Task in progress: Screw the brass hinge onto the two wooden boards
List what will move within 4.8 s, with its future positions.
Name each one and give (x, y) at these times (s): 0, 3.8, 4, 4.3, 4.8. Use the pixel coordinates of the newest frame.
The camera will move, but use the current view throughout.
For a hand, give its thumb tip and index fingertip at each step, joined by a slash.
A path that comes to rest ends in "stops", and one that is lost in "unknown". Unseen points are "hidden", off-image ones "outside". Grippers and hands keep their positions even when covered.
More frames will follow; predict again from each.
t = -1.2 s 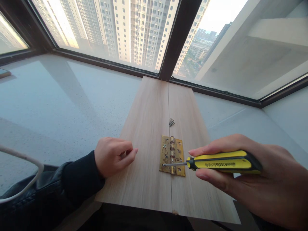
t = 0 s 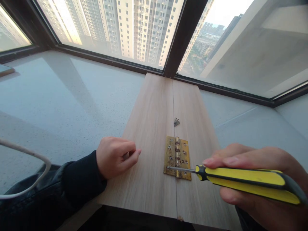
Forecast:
left hand: (138, 150)/(125, 159) (139, 152)/(128, 159) (150, 141)/(143, 143) (179, 119)/(178, 116) (177, 123)/(179, 122)

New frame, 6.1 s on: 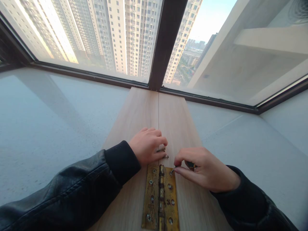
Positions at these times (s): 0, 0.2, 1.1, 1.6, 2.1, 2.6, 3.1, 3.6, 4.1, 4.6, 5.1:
silver screw: (166, 157) (165, 156) (164, 165) stops
right hand: (177, 165)/(178, 169) (177, 166)/(178, 168) (180, 172)/(182, 176) (182, 173)/(184, 177) (183, 172)/(187, 181) (182, 170)/(184, 180) (181, 170)/(182, 177) (178, 168)/(173, 174) (177, 180)/(174, 191) (181, 168)/(176, 174) (179, 165)/(175, 171)

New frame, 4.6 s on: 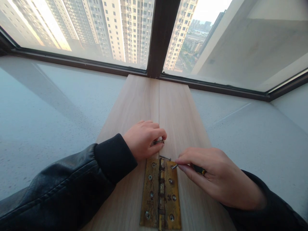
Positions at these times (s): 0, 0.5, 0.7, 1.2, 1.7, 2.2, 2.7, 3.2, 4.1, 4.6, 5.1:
left hand: (163, 144)/(163, 142) (163, 144)/(163, 142) (163, 144)/(163, 142) (163, 145)/(163, 142) (163, 144)/(163, 141) (163, 144)/(163, 142) (163, 144)/(169, 139) (167, 149)/(171, 147) (167, 149)/(169, 146) stops
right hand: (184, 162)/(178, 168) (182, 159)/(177, 164) (183, 160)/(178, 165) (182, 161)/(180, 169) (182, 170)/(176, 177) (180, 170)/(173, 172) (181, 160)/(178, 166) (184, 163)/(179, 170) (177, 168)/(172, 164) (178, 165)/(177, 170) (178, 170)/(179, 181)

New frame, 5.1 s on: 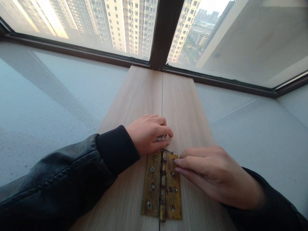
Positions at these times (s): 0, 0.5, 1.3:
right hand: (182, 162)/(181, 173) (179, 159)/(176, 165) (179, 165)/(174, 160)

